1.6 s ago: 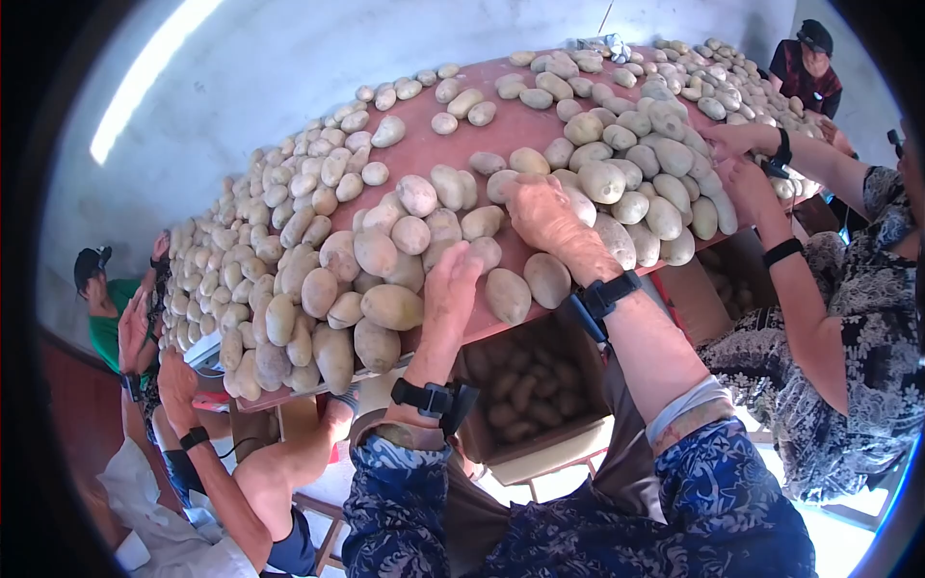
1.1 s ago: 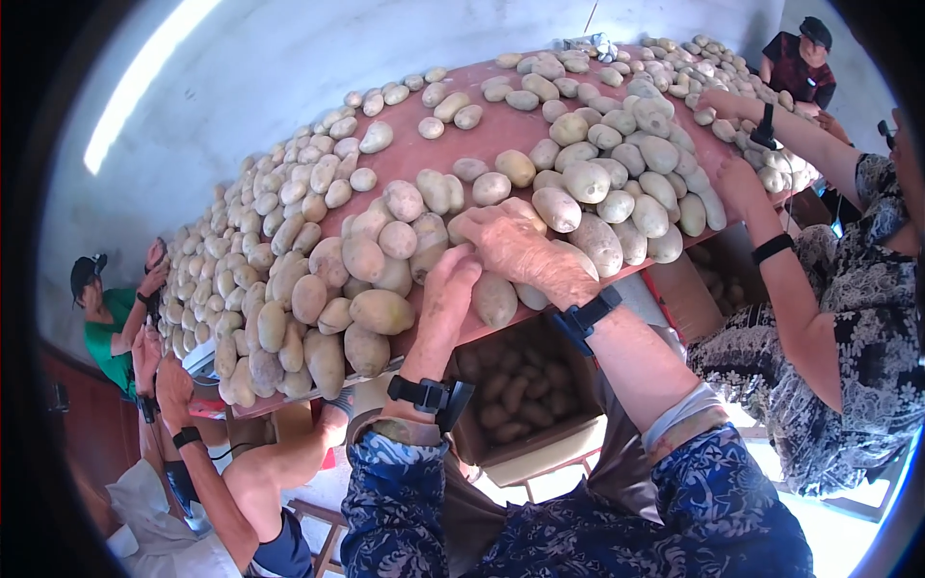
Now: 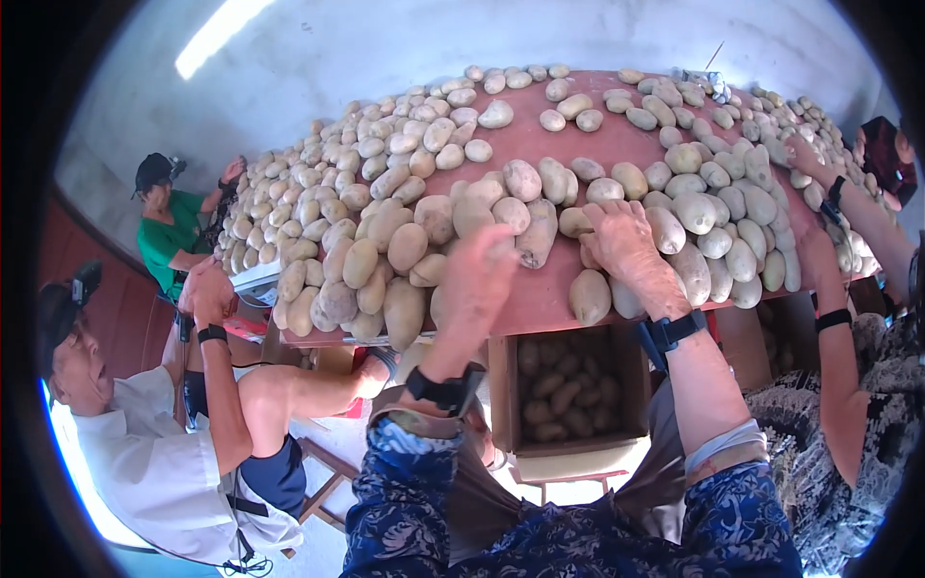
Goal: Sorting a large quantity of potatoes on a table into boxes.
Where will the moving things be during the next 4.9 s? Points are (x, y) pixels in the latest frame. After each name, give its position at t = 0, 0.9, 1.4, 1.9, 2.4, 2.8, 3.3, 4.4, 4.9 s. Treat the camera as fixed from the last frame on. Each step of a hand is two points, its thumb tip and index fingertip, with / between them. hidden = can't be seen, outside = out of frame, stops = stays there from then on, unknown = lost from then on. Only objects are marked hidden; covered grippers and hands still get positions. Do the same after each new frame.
large yellowish oval potato: (478, 277) (494, 283) (498, 271) (553, 284) (600, 291) (621, 268) (673, 163) (676, 171) (675, 172)
left hand: (514, 257)/(508, 232) (494, 312)/(495, 264) (502, 295)/(487, 241) (562, 302)/(555, 255) (602, 305)/(601, 262) (616, 279)/(608, 238) (573, 267)/(580, 245) (588, 311)/(592, 291) (587, 313)/(590, 293)
right hand: (587, 240)/(594, 219) (525, 305)/(517, 276) (520, 306)/(509, 242) (557, 314)/(548, 245) (599, 322)/(593, 252) (623, 301)/(626, 242) (668, 188)/(676, 139) (689, 186)/(680, 163) (571, 170)/(566, 141)

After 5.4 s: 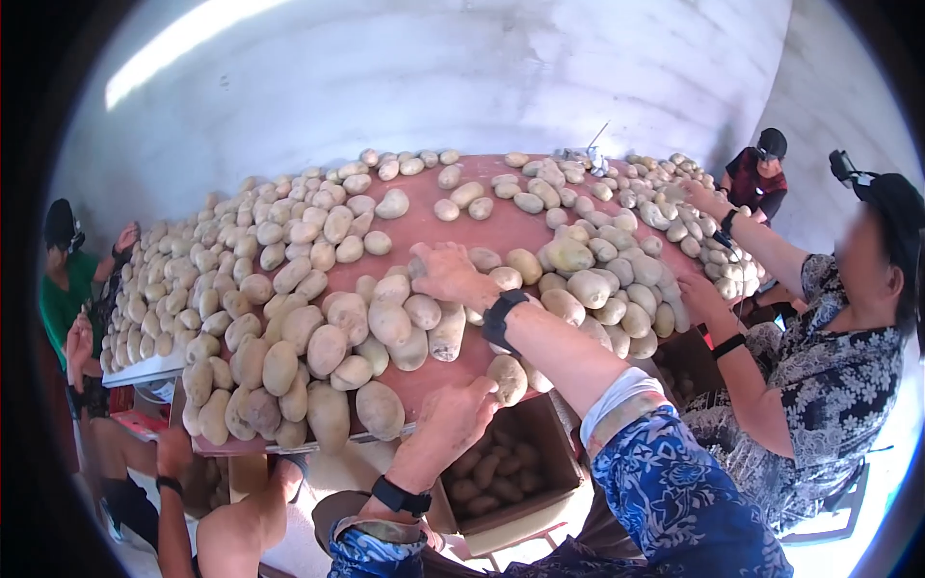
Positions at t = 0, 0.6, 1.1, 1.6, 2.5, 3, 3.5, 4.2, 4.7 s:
pinkish scuffed potato: (421, 269) (522, 235) (542, 256) (545, 256) hidden hidden hidden hidden (526, 263)
pale greenish oblong potato: (458, 272) (458, 272) (458, 272) (458, 272) (459, 273) (467, 270) (565, 237) hidden hidden
right hand: (419, 286)/(417, 250) (513, 252)/(516, 226) (542, 265)/(540, 249) (544, 258)/(538, 246) (459, 265)/(458, 244) (467, 262)/(461, 248) (570, 247)/(556, 226) (550, 263)/(541, 246) (531, 267)/(529, 252)

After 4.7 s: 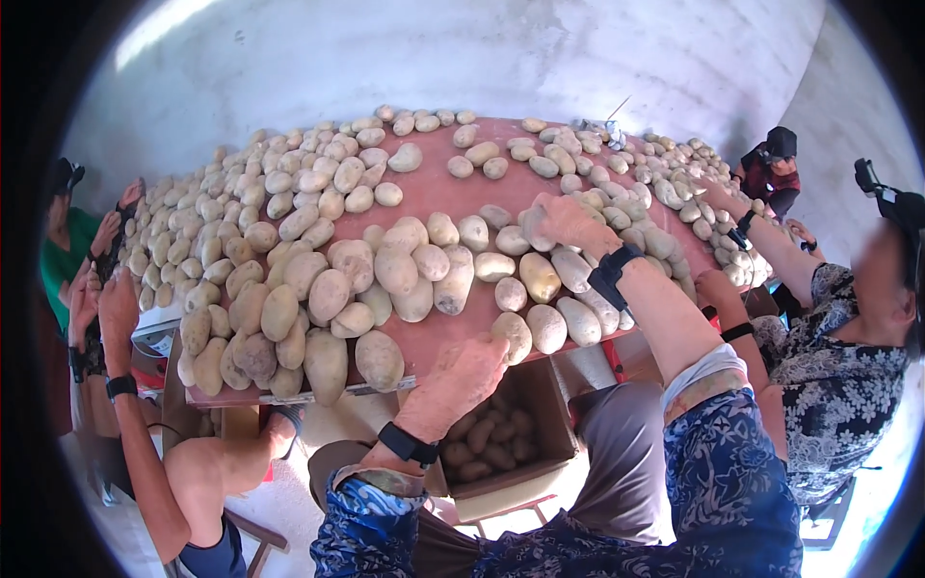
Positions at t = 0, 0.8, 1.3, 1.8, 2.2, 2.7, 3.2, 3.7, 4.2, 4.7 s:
pinkish scuffed potato: (535, 225) (526, 215) (509, 211) stops
left hand: (504, 363)/(499, 353) (504, 362)/(497, 352) (500, 363)/(499, 350) (504, 359)/(502, 346) (495, 361)/(495, 348) (597, 420)/(612, 391) unknown
right hand: (539, 230)/(539, 215) (525, 220)/(519, 203) (556, 392)/(544, 359) (563, 536)/(545, 513) outside/(476, 577) outside (442, 548)/(414, 531) (488, 477)/(453, 462) (554, 417)/(522, 416) (571, 346)/(543, 347)

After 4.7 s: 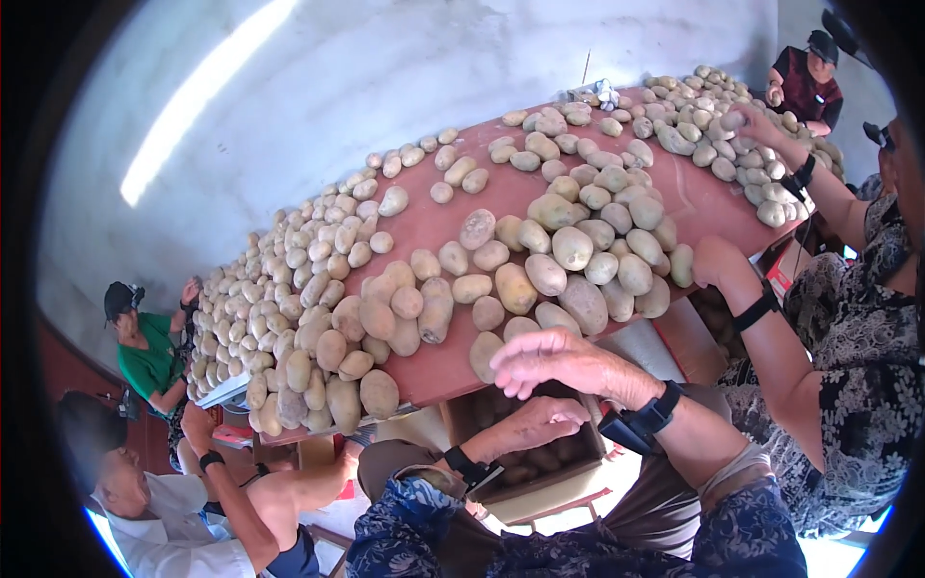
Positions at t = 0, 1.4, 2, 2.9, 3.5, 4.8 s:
pinkish scuffed potato: (477, 228) (480, 226) (500, 227) stops
left hand: (579, 426)/(587, 418) (491, 235)/(470, 204) (505, 228)/(484, 209) (493, 286)/(486, 256) (400, 561)/(388, 552) outside/(408, 571)
right hand: (512, 369)/(496, 370) (535, 344)/(529, 338) (528, 351)/(523, 340) (523, 358)/(519, 347) (505, 382)/(501, 372) (484, 403)/(481, 394)

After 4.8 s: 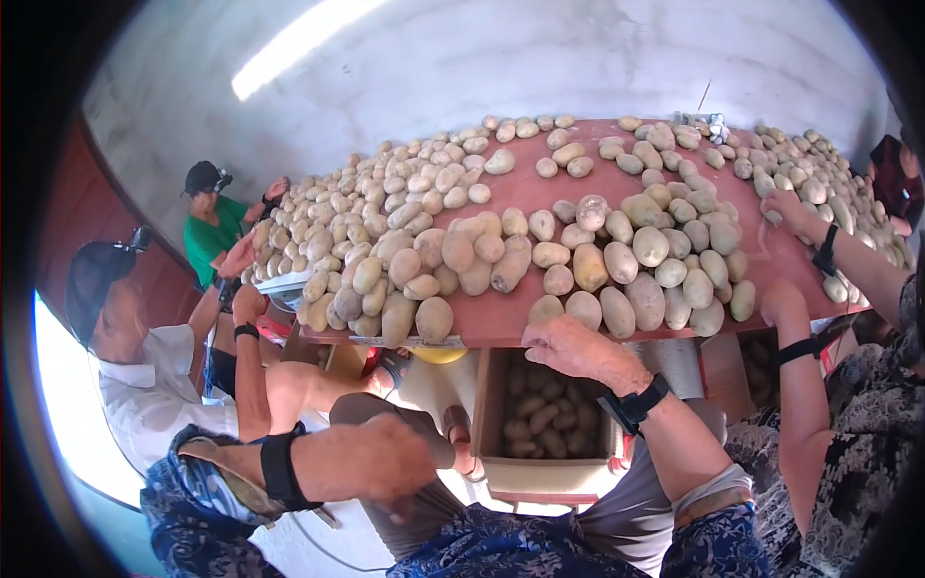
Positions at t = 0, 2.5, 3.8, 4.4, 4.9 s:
small round pinkish potato: (488, 247) (488, 247) (488, 247) (499, 248) (508, 248)
left hand: (398, 515)/(394, 481) (547, 295)/(554, 296) (490, 272)/(485, 251) (485, 269)/(488, 264) (492, 259)/(504, 257)
right hand: (529, 355)/(529, 348) (625, 550)/outside (506, 278)/(511, 248) (496, 259)/(488, 243) (508, 252)/(512, 233)

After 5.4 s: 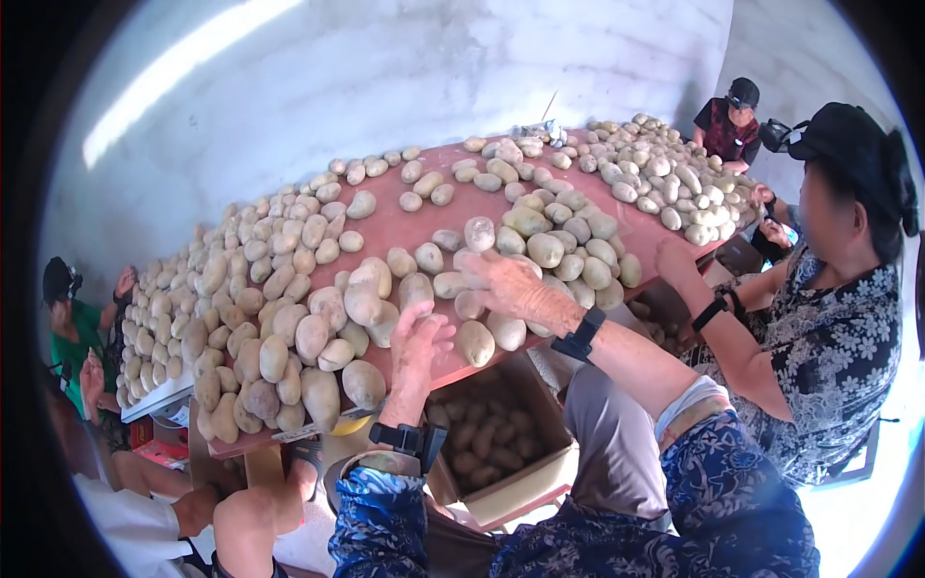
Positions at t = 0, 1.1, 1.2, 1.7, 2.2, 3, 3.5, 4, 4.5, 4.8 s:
small round pinkish potato: (470, 266) (491, 253) stops
left hand: (436, 314)/(432, 301) (431, 318)/(427, 307) (430, 319)/(427, 308) (424, 322)/(418, 311) (420, 313)/(412, 296) (419, 312)/(405, 292) (426, 302)/(413, 281) (428, 324)/(412, 293) (427, 323)/(411, 281) (431, 315)/(405, 278)
right hand: (477, 295)/(462, 259) (492, 264)/(490, 247) (493, 263)/(490, 245) (471, 335)/(472, 321) (484, 565)/(474, 551) (510, 556)/(493, 543) (554, 502)/(534, 494) (486, 534)/(477, 530) (479, 455)/(472, 454) (487, 446)/(479, 445)

